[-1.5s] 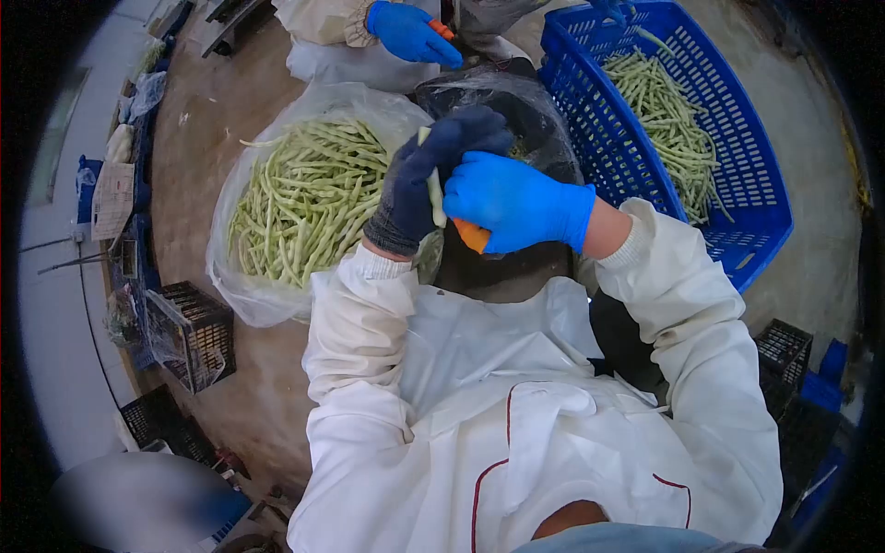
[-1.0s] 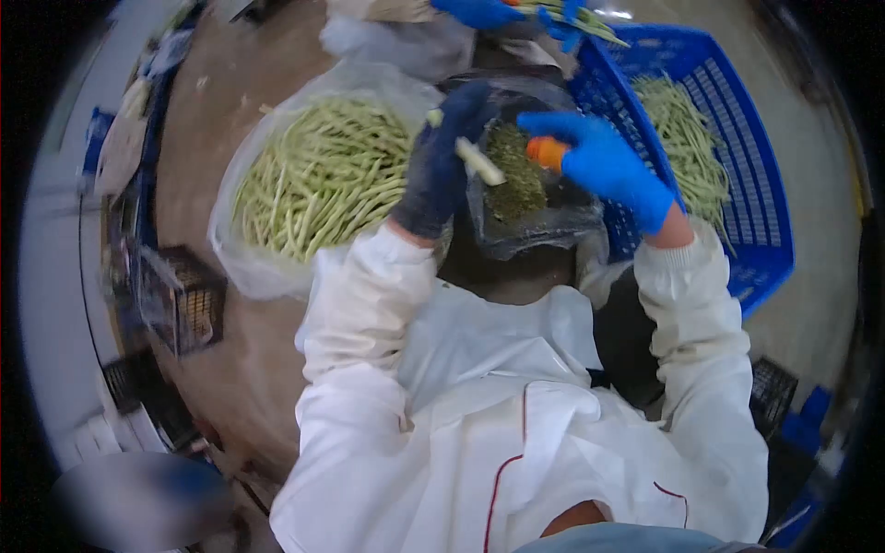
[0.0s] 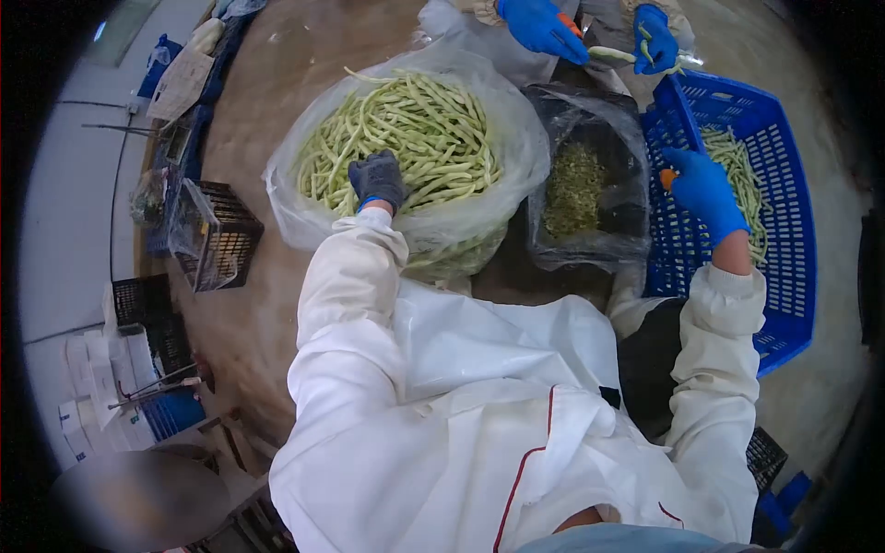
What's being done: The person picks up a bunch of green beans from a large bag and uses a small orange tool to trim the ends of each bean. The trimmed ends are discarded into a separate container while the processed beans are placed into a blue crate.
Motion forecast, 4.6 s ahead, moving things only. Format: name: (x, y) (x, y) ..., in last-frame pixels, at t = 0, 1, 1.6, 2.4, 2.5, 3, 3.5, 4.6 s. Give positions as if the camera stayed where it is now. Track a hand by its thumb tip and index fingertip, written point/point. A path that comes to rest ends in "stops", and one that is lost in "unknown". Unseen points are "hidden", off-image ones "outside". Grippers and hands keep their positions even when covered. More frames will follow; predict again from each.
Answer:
small orange trimming tool: (668, 178) (649, 179) (617, 138) (671, 136) (713, 121) (619, 171) (641, 157) (630, 165)
bunch of green beans: hidden (354, 129) (555, 157) (567, 173) (554, 169) (546, 150) (553, 137) (505, 110)
curved green bean: hidden hidden (618, 146) (629, 117) (683, 91) (596, 117) (593, 199) (573, 145)
left hand: (399, 183)/(387, 160) (341, 100)/(340, 88) (574, 126)/(588, 116) (596, 176)/(604, 164) (583, 170)/(589, 159) (565, 120)/(570, 120) (584, 165)/(577, 143) (546, 120)/(530, 107)
right hand: (675, 176)/(669, 158) (652, 179)/(645, 158) (605, 133)/(595, 111) (671, 136)/(649, 115) (711, 120)/(693, 103) (607, 165)/(602, 144) (635, 154)/(626, 134) (629, 160)/(620, 138)

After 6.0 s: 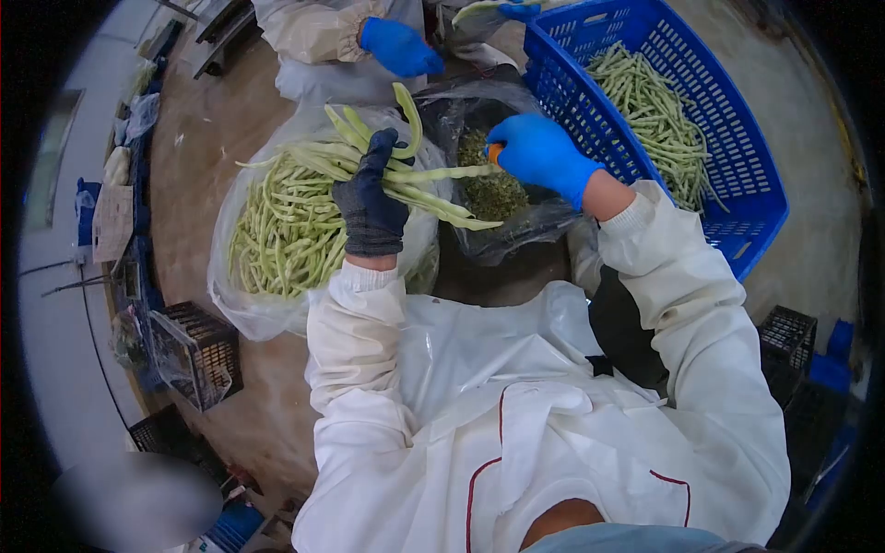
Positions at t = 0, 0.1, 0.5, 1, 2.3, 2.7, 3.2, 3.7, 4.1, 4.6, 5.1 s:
small orange trimming tool: (495, 153) (497, 164) (493, 220) (662, 61) (641, 78) (592, 95) (507, 132) (525, 170) (470, 150) (475, 163) (490, 189)
bunch of green beans: (387, 174) (386, 174) (409, 156) (416, 181) (426, 179) (445, 157) (461, 160) (376, 173) (410, 176) (419, 185) (419, 189)
curved green bean: (412, 127) (407, 124) (466, 150) (472, 177) hidden hidden hidden hidden hidden hidden hidden
pale green bean: hidden hidden hidden hidden (447, 136) (473, 141) (478, 143) (357, 139) (397, 136) (409, 143) (416, 148)
left hand: (386, 148)/(389, 136) (375, 144)/(381, 135) (437, 146)/(427, 135) (437, 158)/(440, 150) (455, 171)/(454, 154) (472, 176)/(458, 149) (476, 179)/(463, 159) (360, 140)/(357, 124) (410, 148)/(407, 126) (418, 159)/(420, 129) (424, 168)/(425, 134)
right hand: (496, 152)/(492, 144) (499, 160)/(493, 155) (484, 224)/(467, 229) (631, 65)/(600, 51) (631, 67)/(648, 62) (537, 119)/(507, 97) (505, 130)/(489, 121) (524, 164)/(509, 153) (465, 152)/(447, 149) (473, 155)/(453, 144) (495, 188)/(468, 178)

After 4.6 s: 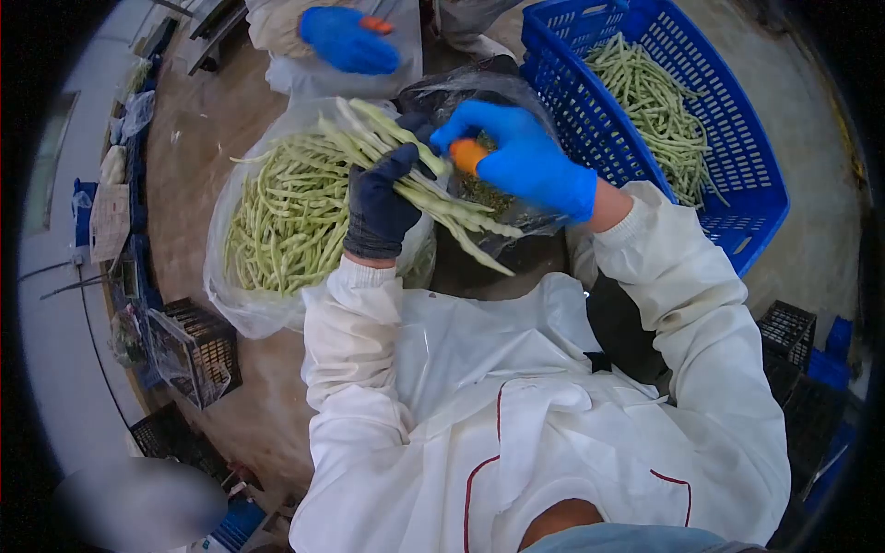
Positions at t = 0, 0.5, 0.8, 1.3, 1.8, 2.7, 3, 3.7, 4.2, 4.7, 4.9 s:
small orange trimming tool: (469, 156) (485, 183) (486, 180) (519, 130) (641, 85) (499, 151) (499, 158) (494, 157) (490, 160) (485, 174) (483, 179)
bunch of green beans: (412, 180) (412, 184) (412, 184) (435, 191) (377, 196) (357, 198) (388, 196) (401, 165) (443, 159) (299, 189) (310, 185)
pale green bean: (401, 137) (408, 141) (420, 143) (461, 167) hidden hidden hidden hidden hidden hidden hidden
thin bumpy green bean: hidden hidden hidden (493, 210) (493, 210) (455, 177) (413, 144) (441, 177) (465, 164) (312, 160) (326, 155)
left hand: (410, 153)/(413, 121) (416, 162)/(418, 127) (428, 168)/(432, 133) (462, 190)/(466, 157) (402, 174)/(404, 152) (362, 158)/(369, 146) (396, 152)/(400, 146) (439, 173)/(438, 150) (464, 187)/(456, 163) (249, 172)/(244, 144) (266, 169)/(262, 137)
right hand: (467, 148)/(446, 137) (490, 182)/(462, 172) (481, 169)/(469, 161) (514, 119)/(495, 105) (631, 77)/(641, 65) (503, 158)/(485, 162) (491, 157)/(463, 154) (486, 158)/(462, 143) (486, 154)/(472, 144) (521, 187)/(516, 180) (475, 178)/(459, 158)

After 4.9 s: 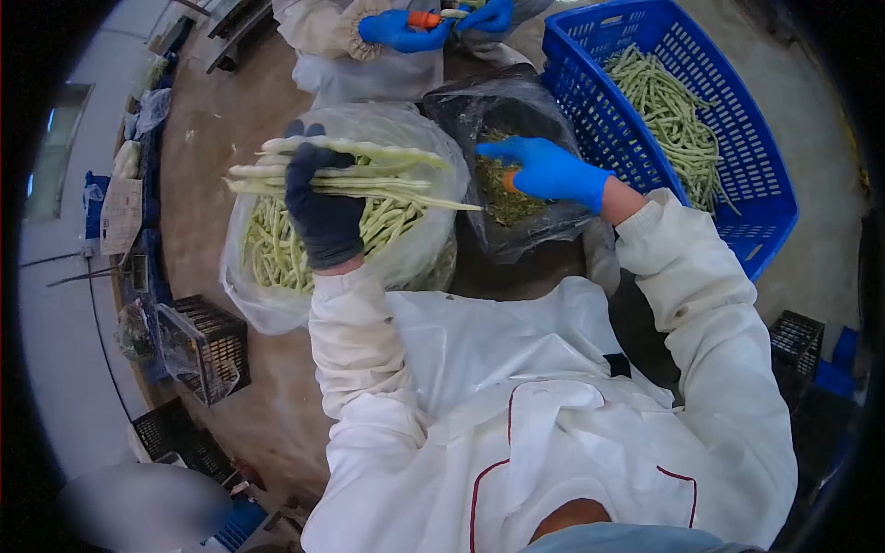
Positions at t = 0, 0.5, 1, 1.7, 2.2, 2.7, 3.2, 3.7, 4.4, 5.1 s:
small orange trimming tool: (510, 180) (511, 160) (515, 168) (500, 170) (490, 171) (656, 66) (526, 161) (523, 140) (503, 172) (534, 149)
bunch of green beans: (343, 177) (415, 143) (450, 145) (333, 194) (418, 184) (415, 177) (455, 184) (449, 176) (383, 177) (425, 138)
thin bumpy green bean: (359, 148) (466, 143) (476, 154) (365, 135) (434, 146) hidden hidden hidden hidden hidden
long green bean: hidden hidden hidden hidden hidden hidden (492, 166) (489, 151) (411, 161) (482, 156)
left hand: (300, 157)/(295, 127) (454, 163)/(440, 133) (467, 161)/(458, 152) (268, 174)/(278, 146) (427, 141)/(438, 121) (435, 145)/(445, 130) (489, 181)/(492, 166) (488, 172)/(487, 142) (332, 140)/(344, 107) (465, 159)/(459, 148)
right hand: (503, 179)/(487, 159) (504, 159)/(495, 144) (521, 163)/(501, 143) (557, 163)/(560, 161) (483, 173)/(462, 139) (654, 64)/(635, 51) (518, 156)/(502, 145) (510, 144)/(492, 148) (500, 179)/(482, 176) (532, 139)/(508, 126)

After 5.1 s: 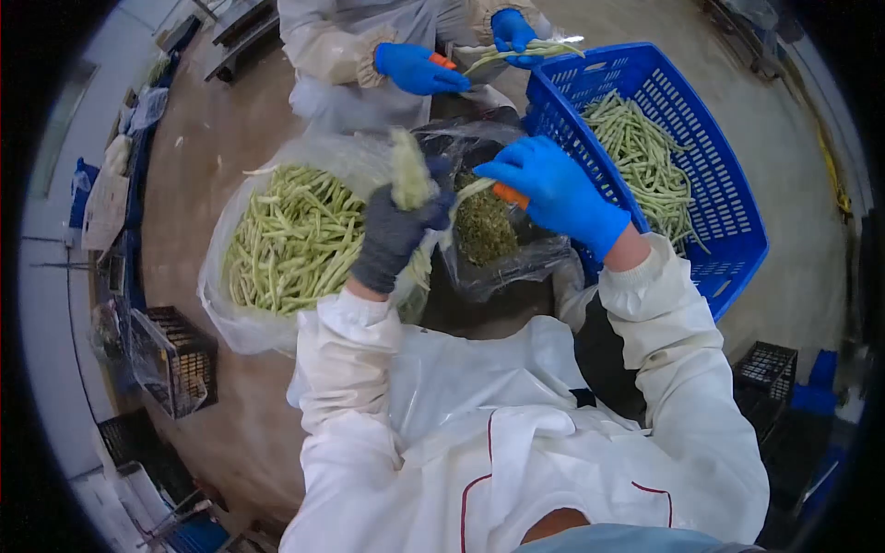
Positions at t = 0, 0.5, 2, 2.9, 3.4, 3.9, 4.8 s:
small orange trimming tool: (509, 194) (505, 205) hidden (504, 179) (520, 206) (484, 211) (473, 237)
bunch of green beans: (409, 177) (446, 193) (321, 205) (435, 209) (315, 217) (359, 213) (409, 222)
long green bean: (460, 198) (467, 201) (358, 173) (470, 192) (335, 182) (386, 190) (429, 191)
left hand: (444, 200)/(440, 189) (461, 220)/(450, 208) (309, 173)/(313, 151) (476, 212)/(465, 209) (271, 188)/(274, 164) (343, 168)/(349, 156) (431, 190)/(436, 177)
right hand: (508, 184)/(486, 172) (512, 196)/(485, 182) (542, 218)/(543, 216) (503, 172)/(494, 165) (522, 201)/(512, 191) (482, 208)/(462, 191) (475, 227)/(453, 201)

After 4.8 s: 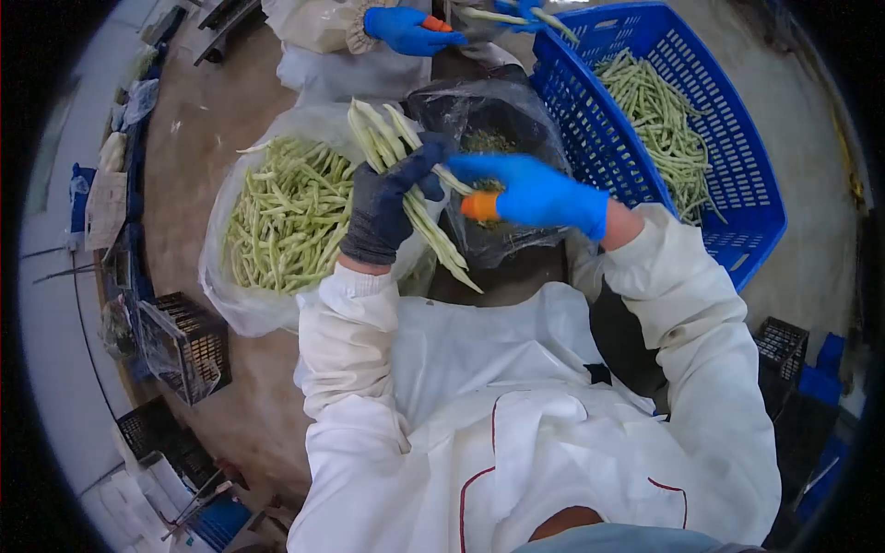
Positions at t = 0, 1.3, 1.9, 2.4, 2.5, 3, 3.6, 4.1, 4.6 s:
small orange trimming tool: (480, 206) (534, 158) (515, 161) (499, 163) (500, 165) (493, 229) (484, 249) (498, 221) (509, 167)
bunch of green beans: (408, 194) (447, 168) (351, 167) (379, 175) (386, 178) (400, 186) (403, 193) (413, 206) (401, 206)
slender green bean: hidden (493, 167) (359, 143) (399, 141) (401, 141) (430, 178) (428, 178) (438, 197) (422, 178)
left hand: (429, 156)/(435, 142) (478, 189)/(472, 176) (320, 139)/(336, 115) (364, 135)/(375, 112) (382, 133)/(386, 112) (434, 163)/(432, 150) (432, 156)/(428, 145) (450, 177)/(454, 169) (413, 155)/(420, 145)
right hand: (482, 196)/(456, 167) (531, 153)/(516, 143) (561, 179)/(552, 171) (491, 167)/(470, 166) (496, 171)/(477, 166) (493, 230)/(478, 226) (483, 242)/(478, 230) (488, 223)/(476, 219) (506, 158)/(482, 145)

